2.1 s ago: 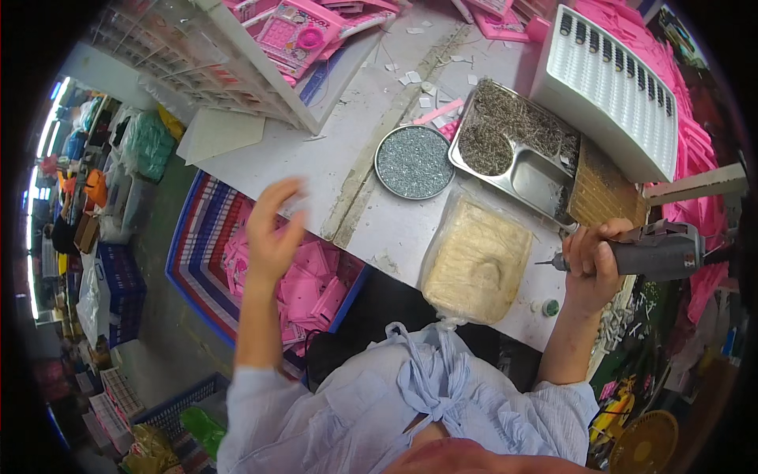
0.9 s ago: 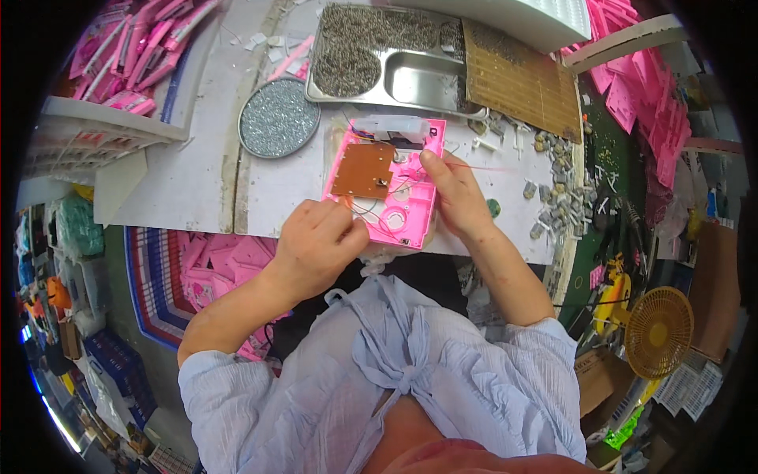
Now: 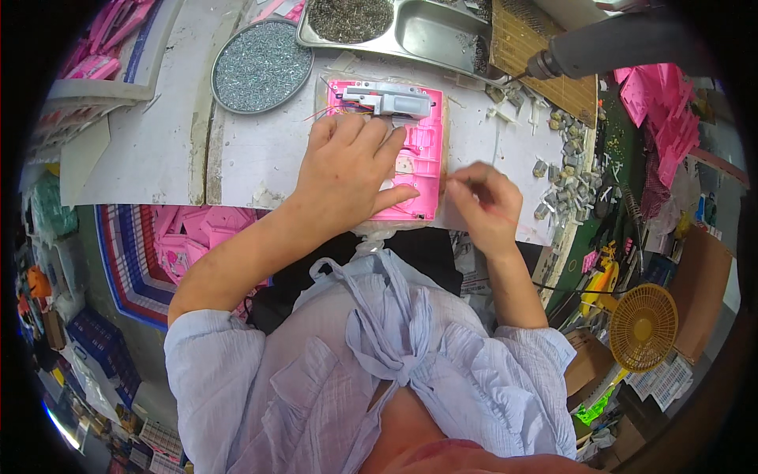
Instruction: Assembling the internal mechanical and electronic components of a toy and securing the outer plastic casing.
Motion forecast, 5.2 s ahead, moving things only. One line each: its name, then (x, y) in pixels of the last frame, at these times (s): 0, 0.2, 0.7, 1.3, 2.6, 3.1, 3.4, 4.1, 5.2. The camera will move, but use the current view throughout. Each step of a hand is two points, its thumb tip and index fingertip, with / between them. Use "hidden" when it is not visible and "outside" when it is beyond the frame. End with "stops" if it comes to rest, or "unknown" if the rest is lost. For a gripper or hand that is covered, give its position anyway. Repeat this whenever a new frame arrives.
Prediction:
white plastic lever piece: hidden hidden hidden hidden hidden (504, 110) (504, 110) (514, 115) (434, 208)
left hand: (406, 193)/(401, 135) (404, 210)/(411, 154) (316, 218)/(307, 218) (333, 225)/(341, 205) (337, 227)/(332, 216) (332, 226)/(331, 213) (331, 228)/(332, 211) (381, 143)/(384, 125) (370, 186)/(371, 180)
right hand: (448, 188)/(449, 180) (420, 259)/(416, 250) (366, 228)/(366, 192) (352, 235)/(347, 209) unknown

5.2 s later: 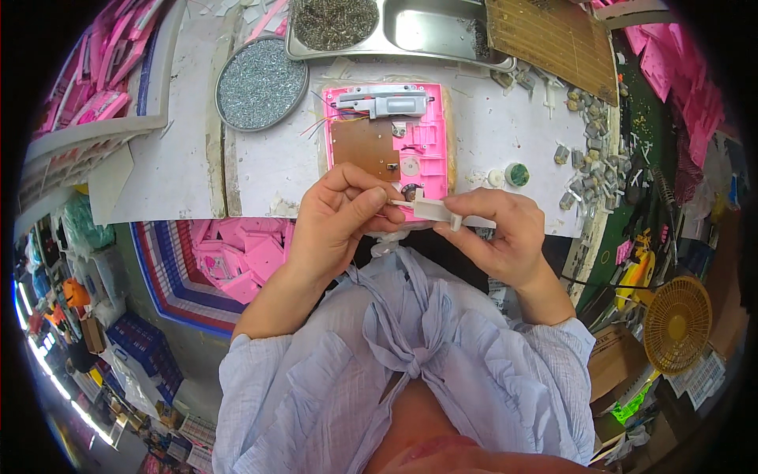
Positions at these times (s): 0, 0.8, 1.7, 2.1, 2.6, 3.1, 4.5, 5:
white plastic lever piece: (431, 211) (488, 182) (425, 168) (425, 164) (410, 164) (413, 163) (420, 168) (420, 168)
small silver motor: hidden hidden hidden hidden hidden hidden (534, 125) (451, 192)
left hand: (373, 191)/(375, 185) (414, 161)/(410, 153) (392, 168)/(388, 158) (390, 183)/(410, 165) (376, 176)/(393, 158) (382, 177)/(396, 162) (399, 166)/(404, 131) (445, 203)/(433, 192)
right hand: (437, 230)/(452, 206) (489, 198)/(499, 181) (444, 181)/(448, 161) (435, 177)/(440, 156) (589, 317)/(603, 314) (577, 303)/(601, 306) (526, 142)/(532, 124) (472, 213)/(488, 204)

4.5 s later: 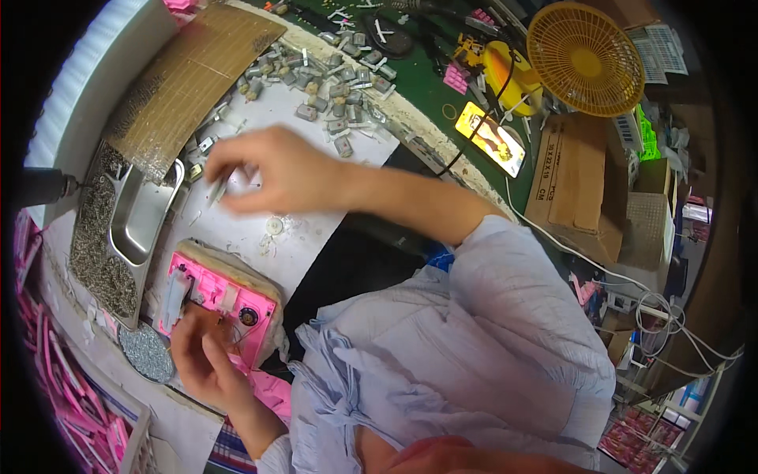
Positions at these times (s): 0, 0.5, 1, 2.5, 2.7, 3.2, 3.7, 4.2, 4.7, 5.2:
small silver motor: (220, 187) (235, 312) (346, 193) (286, 187) (292, 181) (296, 178) (288, 186) (292, 189) stops
left hand: (211, 328)/(192, 306) (245, 316)/(240, 312) (154, 228)/(147, 230) (158, 91)/(159, 88) (160, 93)/(161, 90) (163, 75)/(159, 74) (161, 83)/(155, 89) (154, 80)/(150, 75) (216, 275)/(221, 255) (228, 299)/(216, 284)
right hand: (231, 205)/(220, 188) (253, 307)/(245, 298) (353, 213)/(318, 183) (295, 208)/(270, 177) (300, 202)/(275, 171) (304, 200)/(278, 167) (297, 209)/(271, 175) (302, 212)/(274, 176) (307, 196)/(282, 181) (309, 195)/(284, 178)

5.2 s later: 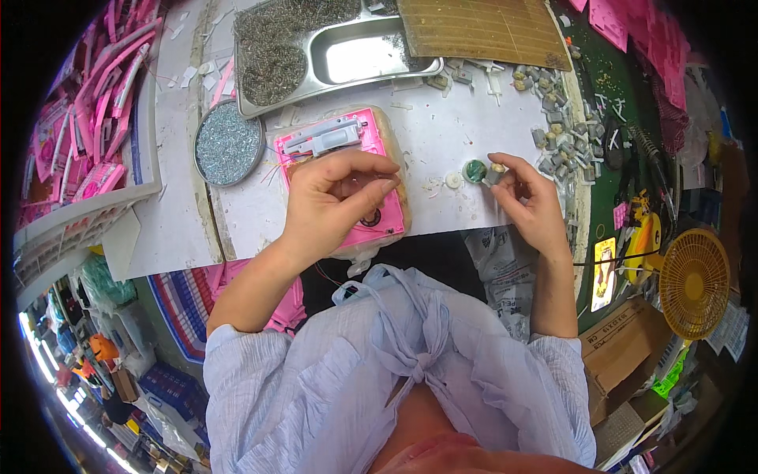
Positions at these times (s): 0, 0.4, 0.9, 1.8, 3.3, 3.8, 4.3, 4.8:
small silver motor: (494, 175) (495, 171) (481, 169) (399, 212) (418, 198) (378, 166) (381, 165) (377, 156)
left hand: (384, 189)/(389, 170) (366, 195)/(375, 184) (371, 228)/(376, 216) (386, 233)/(375, 210) (353, 199)/(347, 181) (345, 226)/(350, 207) (305, 188)/(301, 183) (311, 192)/(306, 186)
right hand: (496, 189)/(492, 160) (498, 187)/(493, 157) (490, 176)/(476, 148) (400, 235)/(388, 192) (430, 207)/(417, 187) (387, 172)/(380, 152) (390, 171)/(382, 154) (385, 161)/(378, 145)

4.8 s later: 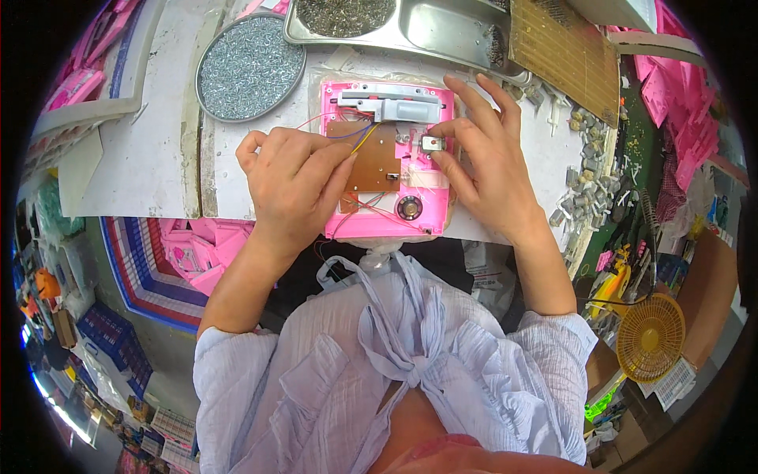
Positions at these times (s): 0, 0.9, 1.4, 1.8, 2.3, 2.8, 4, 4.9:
small silver motor: (432, 143) (414, 140) (426, 143) (436, 145) stops
black soldering iron: hidden hidden hidden hidden (646, 246) (609, 274) (508, 230) (511, 233)
left hand: (345, 159)/(345, 152) (338, 151)/(337, 123) (411, 155)/(417, 150) (392, 149)/(399, 144) (382, 149)/(385, 145) (414, 153)/(419, 144) stops
right hand: (440, 152)/(441, 133) (418, 143)/(418, 137) (437, 164)/(441, 152) (559, 219)/(565, 210) (640, 243)/(641, 241) (610, 271)/(616, 266) (474, 216)/(500, 199) (478, 220)/(505, 207)

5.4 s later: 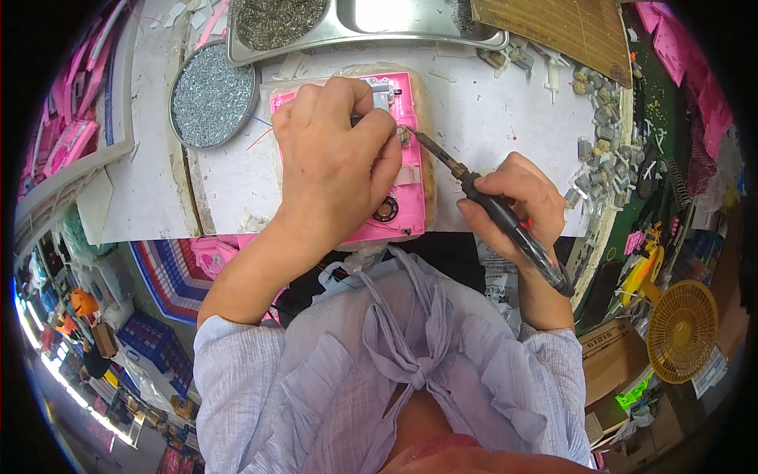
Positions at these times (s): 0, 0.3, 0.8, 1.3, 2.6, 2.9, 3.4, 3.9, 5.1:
black soldering iron: (497, 212) (495, 213) (469, 223) (491, 218) (512, 210) (497, 201) (408, 119) (513, 151) (439, 205)
left hand: (389, 142)/(382, 136) (391, 140)/(381, 137) (392, 139)/(384, 134) (390, 139)/(387, 129) (290, 147)/(274, 116) (297, 140)/(292, 129) (336, 130)/(337, 123) (342, 135)/(332, 131) (340, 134)/(327, 130)
right hand: (458, 201)/(481, 180) (453, 200)/(476, 181) (441, 214)/(452, 206) (460, 205)/(482, 202) (480, 194)/(505, 186) (454, 190)/(490, 167) (351, 130)/(354, 62) (474, 139)/(495, 94) (414, 193)/(422, 190)

